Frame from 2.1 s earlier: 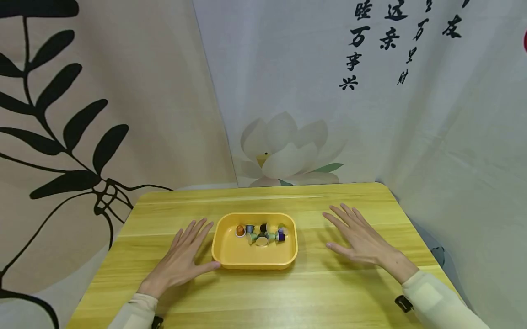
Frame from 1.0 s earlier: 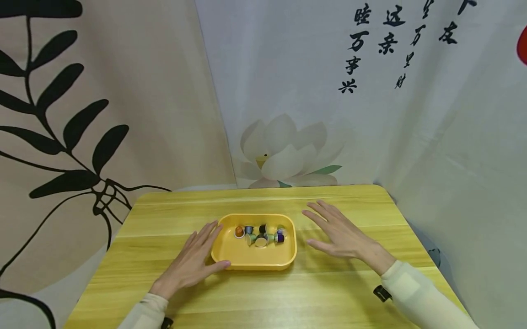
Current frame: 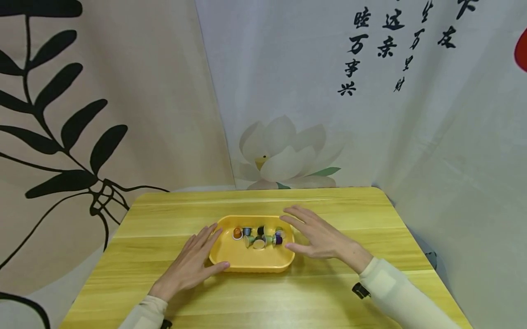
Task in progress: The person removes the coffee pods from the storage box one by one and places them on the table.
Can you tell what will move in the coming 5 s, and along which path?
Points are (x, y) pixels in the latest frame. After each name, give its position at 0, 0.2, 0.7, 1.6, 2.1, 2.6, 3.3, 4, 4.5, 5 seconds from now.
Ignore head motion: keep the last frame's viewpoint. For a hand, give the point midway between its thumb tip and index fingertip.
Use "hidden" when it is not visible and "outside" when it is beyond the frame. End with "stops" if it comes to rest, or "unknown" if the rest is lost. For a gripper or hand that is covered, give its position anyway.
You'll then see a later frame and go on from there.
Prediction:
right hand: (278, 231) (275, 232) (269, 233) (264, 237) (262, 240) (260, 242) (259, 245) (261, 250) (262, 248) (260, 240)

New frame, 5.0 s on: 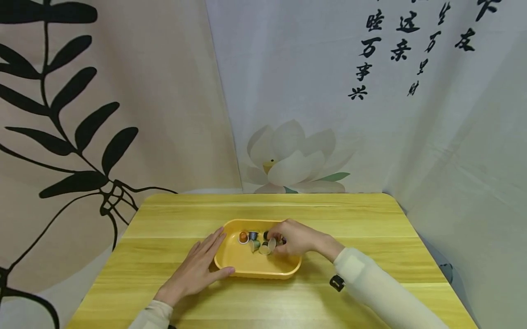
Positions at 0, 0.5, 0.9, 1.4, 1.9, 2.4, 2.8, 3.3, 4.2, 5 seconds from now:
olive green coffee pod: (273, 244) (286, 236) (306, 231) (322, 234) (320, 238) stops
right hand: (266, 245) (279, 236) (297, 233) (313, 237) (312, 241) (309, 242) (309, 243) (307, 242) (306, 238) (308, 228)

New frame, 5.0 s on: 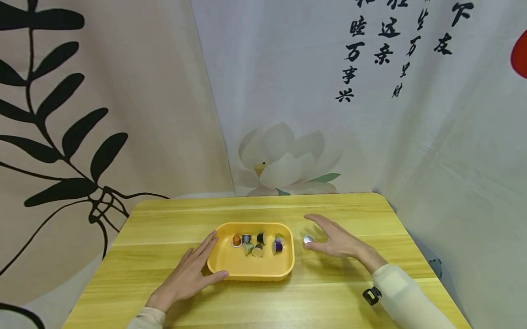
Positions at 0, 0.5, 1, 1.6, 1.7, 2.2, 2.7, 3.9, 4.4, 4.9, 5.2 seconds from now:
right hand: (300, 229) (289, 230) (277, 234) (266, 243) (265, 243) (265, 246) (267, 248) (270, 254) (270, 254) (267, 250) (266, 249)

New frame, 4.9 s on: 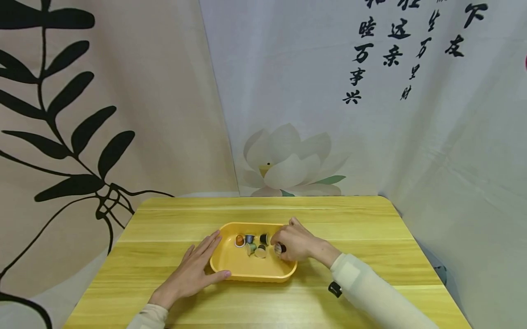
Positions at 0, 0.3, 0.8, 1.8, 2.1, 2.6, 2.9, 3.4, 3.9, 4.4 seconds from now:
purple coffee pod: (280, 249) (279, 248) (279, 247) (282, 244) (287, 242) (303, 238) (316, 236) (329, 236) (329, 241) (326, 242)
right hand: (270, 251) (269, 250) (269, 249) (273, 248) (278, 246) (294, 242) (307, 239) (320, 239) (320, 243) (317, 245)

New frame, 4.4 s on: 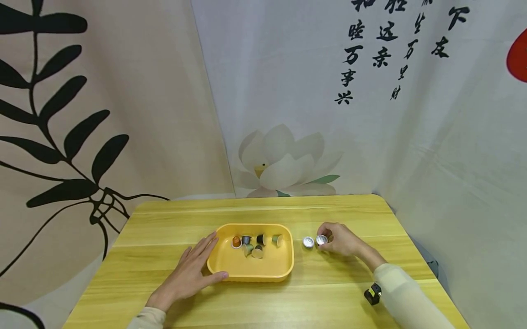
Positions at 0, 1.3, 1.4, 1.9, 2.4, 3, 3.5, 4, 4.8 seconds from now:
right hand: (313, 243) (312, 241) (312, 239) (309, 230) (292, 229) (269, 238) (259, 247) (254, 253) (252, 256)

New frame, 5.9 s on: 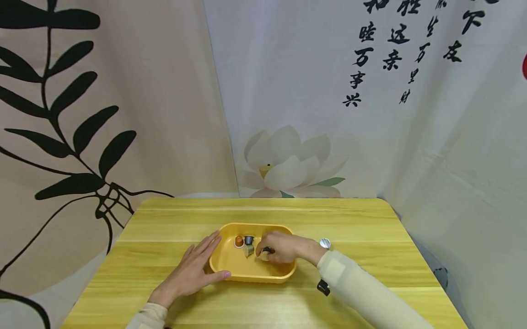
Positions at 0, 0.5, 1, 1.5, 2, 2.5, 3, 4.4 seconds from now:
dark brown coffee pod: (264, 255) (266, 244) (269, 243) (273, 240) (284, 237) (299, 233) (316, 234) (340, 242)
right hand: (256, 256) (257, 247) (260, 247) (263, 244) (273, 242) (289, 236) (308, 236) (330, 244)

